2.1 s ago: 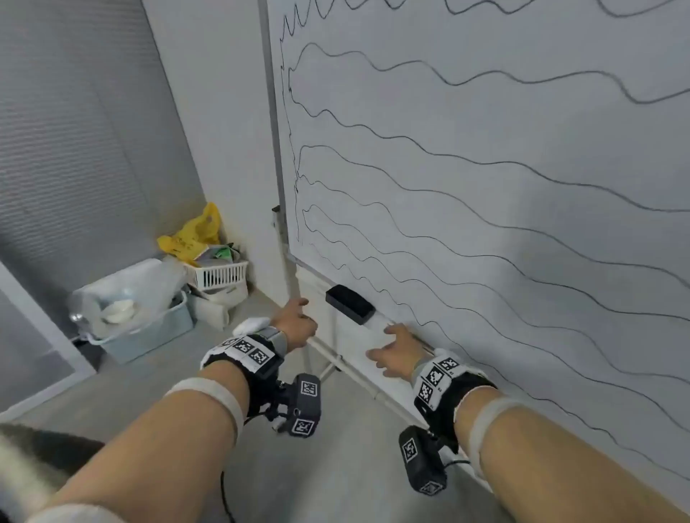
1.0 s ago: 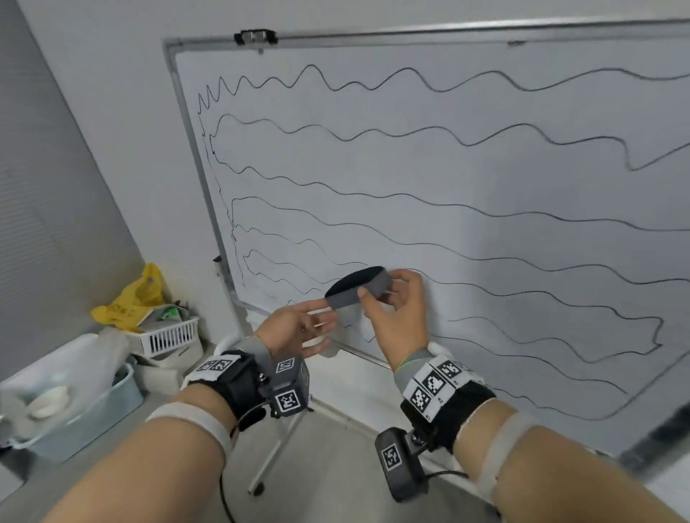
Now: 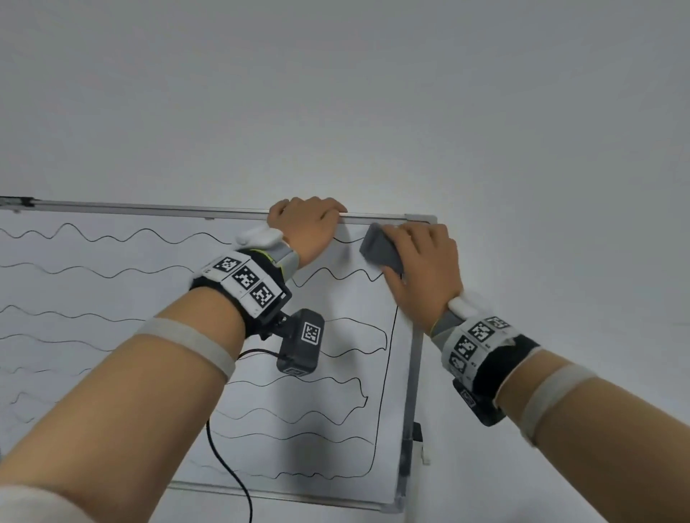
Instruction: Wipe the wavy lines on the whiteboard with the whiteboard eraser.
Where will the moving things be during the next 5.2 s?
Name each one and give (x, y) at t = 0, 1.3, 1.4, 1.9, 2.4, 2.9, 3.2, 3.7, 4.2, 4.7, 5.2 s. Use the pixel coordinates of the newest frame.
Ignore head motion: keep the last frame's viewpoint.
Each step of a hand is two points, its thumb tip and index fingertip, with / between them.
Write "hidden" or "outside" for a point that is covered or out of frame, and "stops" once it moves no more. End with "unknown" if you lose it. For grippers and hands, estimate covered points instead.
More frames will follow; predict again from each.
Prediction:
dark gray whiteboard eraser: (383, 250) (375, 375) (375, 370) (377, 332) (398, 327) (437, 397) (425, 418) (412, 472) (419, 473) (411, 440) (410, 409)
left hand: (326, 207)/(345, 210) (342, 210)/(341, 218) (345, 213)/(343, 220) (347, 212)/(342, 220) (360, 205)/(352, 225) (430, 202)/(417, 219) (410, 219)/(402, 214) (427, 233)/(405, 213) (377, 485)/(388, 500) (370, 489)/(368, 485) (372, 508)/(376, 489)
right hand: (386, 269)/(388, 231) (408, 372)/(361, 361) (408, 366)/(363, 353) (395, 347)/(370, 317) (418, 342)/(391, 310) (465, 412)/(434, 382) (454, 436)/(425, 405) (440, 487)/(408, 461) (451, 476)/(416, 458) (430, 444)/(407, 424) (421, 415)/(409, 394)

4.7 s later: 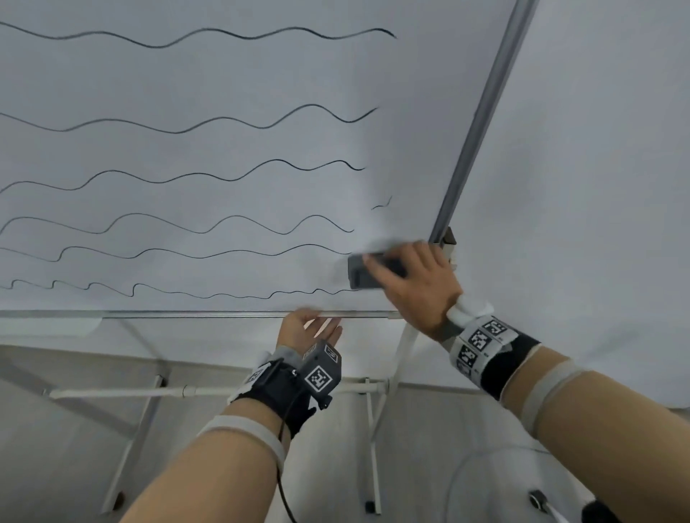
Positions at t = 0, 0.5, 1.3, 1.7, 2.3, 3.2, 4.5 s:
dark gray whiteboard eraser: (376, 270) (379, 232) (359, 201) (358, 131) outside outside outside
left hand: (323, 317)/(321, 313) (324, 333)/(329, 317) (335, 310)/(343, 322) (312, 119)/(307, 125) outside outside outside
right hand: (399, 274)/(374, 251) (394, 241)/(380, 212) (381, 210)/(350, 169) (380, 148)/(342, 90) outside outside outside

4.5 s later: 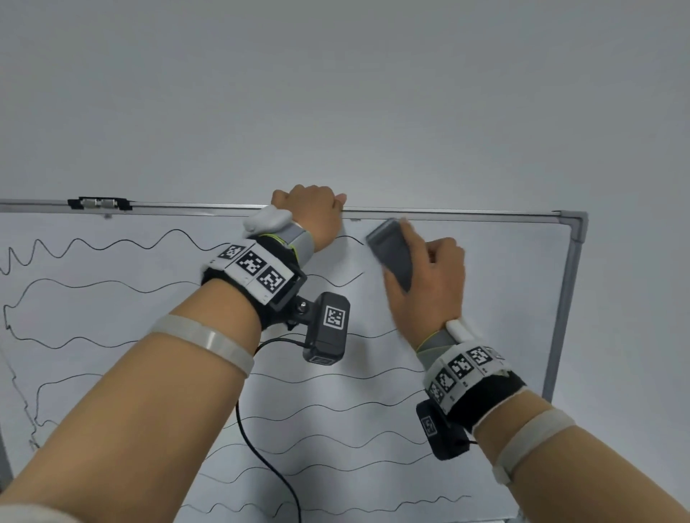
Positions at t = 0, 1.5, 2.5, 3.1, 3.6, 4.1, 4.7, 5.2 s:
dark gray whiteboard eraser: (392, 252) (237, 259) (327, 265) (164, 242) (104, 249) (191, 253) (142, 276) (95, 310)
left hand: (333, 194)/(327, 215) (126, 201)/(145, 214) (145, 201)/(152, 222) (63, 187)/(102, 200) (118, 248)/(81, 237) (212, 265)/(176, 238) (166, 285)/(118, 267) (117, 311)/(61, 301)
right hand: (389, 268)/(408, 220) (232, 272)/(257, 230) (309, 272)/(348, 246) (158, 258)/(180, 212) (116, 288)/(127, 253) (203, 203)/(220, 220) (210, 215)/(217, 222) (205, 213)/(221, 227)

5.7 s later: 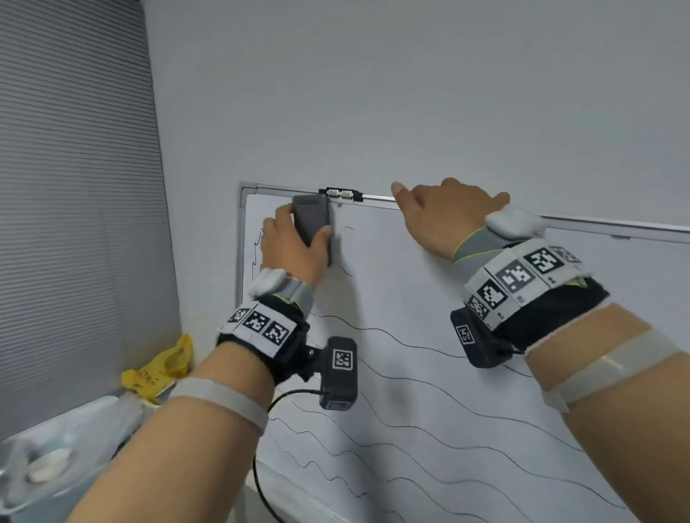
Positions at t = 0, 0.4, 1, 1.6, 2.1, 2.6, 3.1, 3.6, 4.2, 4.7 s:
dark gray whiteboard eraser: (312, 223) (285, 230) (298, 248) (294, 239) (254, 257) (235, 284) (248, 309) (245, 351) (241, 351) (248, 380)
left hand: (326, 228)/(296, 211) (302, 232)/(275, 217) (311, 254)/(287, 234) (299, 251)/(282, 222) (260, 266)/(241, 241) (242, 289)/(222, 268) (259, 312)/(236, 297) (255, 346)/(235, 344) (236, 345)/(231, 354) (219, 349)/(248, 358)
right hand: (401, 185)/(415, 207) (352, 179)/(365, 206) (344, 179)/(354, 202) (314, 180)/(332, 193) (304, 189)/(322, 193) (312, 192)/(327, 189) (373, 197)/(375, 192) (329, 223)/(351, 192) (269, 373)/(239, 339) (274, 391)/(244, 381)

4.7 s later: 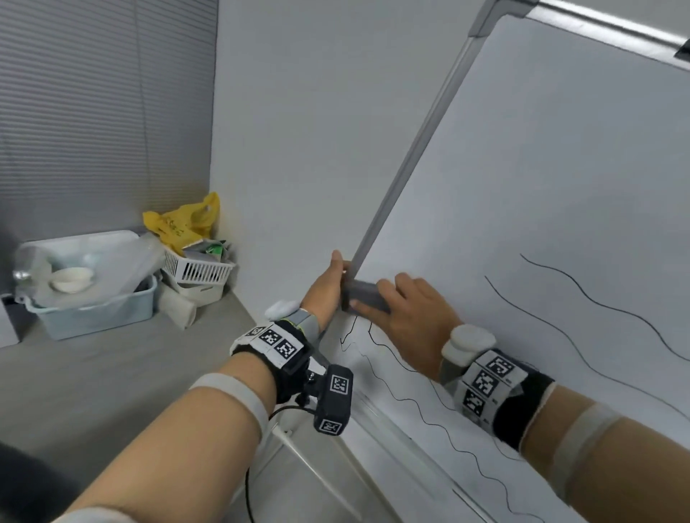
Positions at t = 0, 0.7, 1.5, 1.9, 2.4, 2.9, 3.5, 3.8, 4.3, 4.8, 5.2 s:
dark gray whiteboard eraser: (367, 297) (335, 367) (449, 180) (369, 339) (416, 362) (413, 303) (521, 183) (398, 351) (561, 207) (402, 403) (495, 259)
left hand: (335, 247)/(366, 269) (318, 267)/(351, 288) (330, 237)/(354, 287) (342, 225)/(370, 257) (383, 191)/(384, 202) (356, 224)/(383, 240) (363, 232)/(376, 249) (358, 231)/(366, 250) (362, 236)/(354, 251) (354, 252)/(352, 260) (353, 359)/(345, 372)
right hand: (398, 320)/(361, 296) (343, 379)/(331, 371) (464, 220)/(440, 166) (385, 352)/(359, 333) (446, 382)/(405, 359) (435, 333)/(403, 300) (531, 223)/(516, 170) (419, 376)/(389, 348) (572, 247)/(557, 194) (422, 418)/(395, 403) (517, 293)/(489, 249)

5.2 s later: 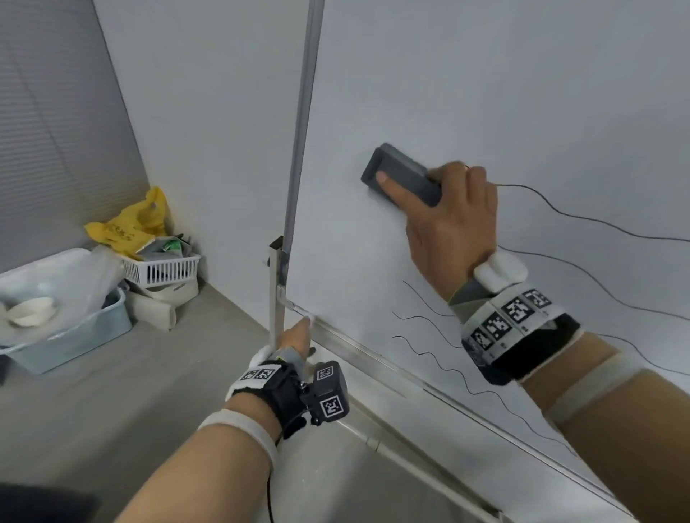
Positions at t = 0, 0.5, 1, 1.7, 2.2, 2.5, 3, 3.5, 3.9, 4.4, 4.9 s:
dark gray whiteboard eraser: (401, 179) (438, 194) (403, 324) (403, 361) (439, 264) (439, 332) (468, 354) (617, 177) (470, 392) (447, 380) (503, 361)
left hand: (310, 316)/(307, 330) (374, 373)/(384, 370) (395, 372)/(381, 376) (379, 377)/(386, 374) (379, 372)/(387, 375) (393, 373)/(407, 377) (439, 397)/(447, 394) (440, 407)/(425, 400) (445, 414)/(449, 403) (433, 411)/(426, 402) (445, 413)/(448, 402)
right hand: (432, 209)/(392, 170) (466, 226)/(426, 188) (432, 335)/(397, 324) (431, 380)/(399, 363) (473, 294)/(430, 262) (474, 353)/(433, 332) (500, 376)/(462, 356) (644, 222)/(607, 167) (495, 417)/(475, 405) (475, 403)/(448, 387) (537, 377)/(493, 360)

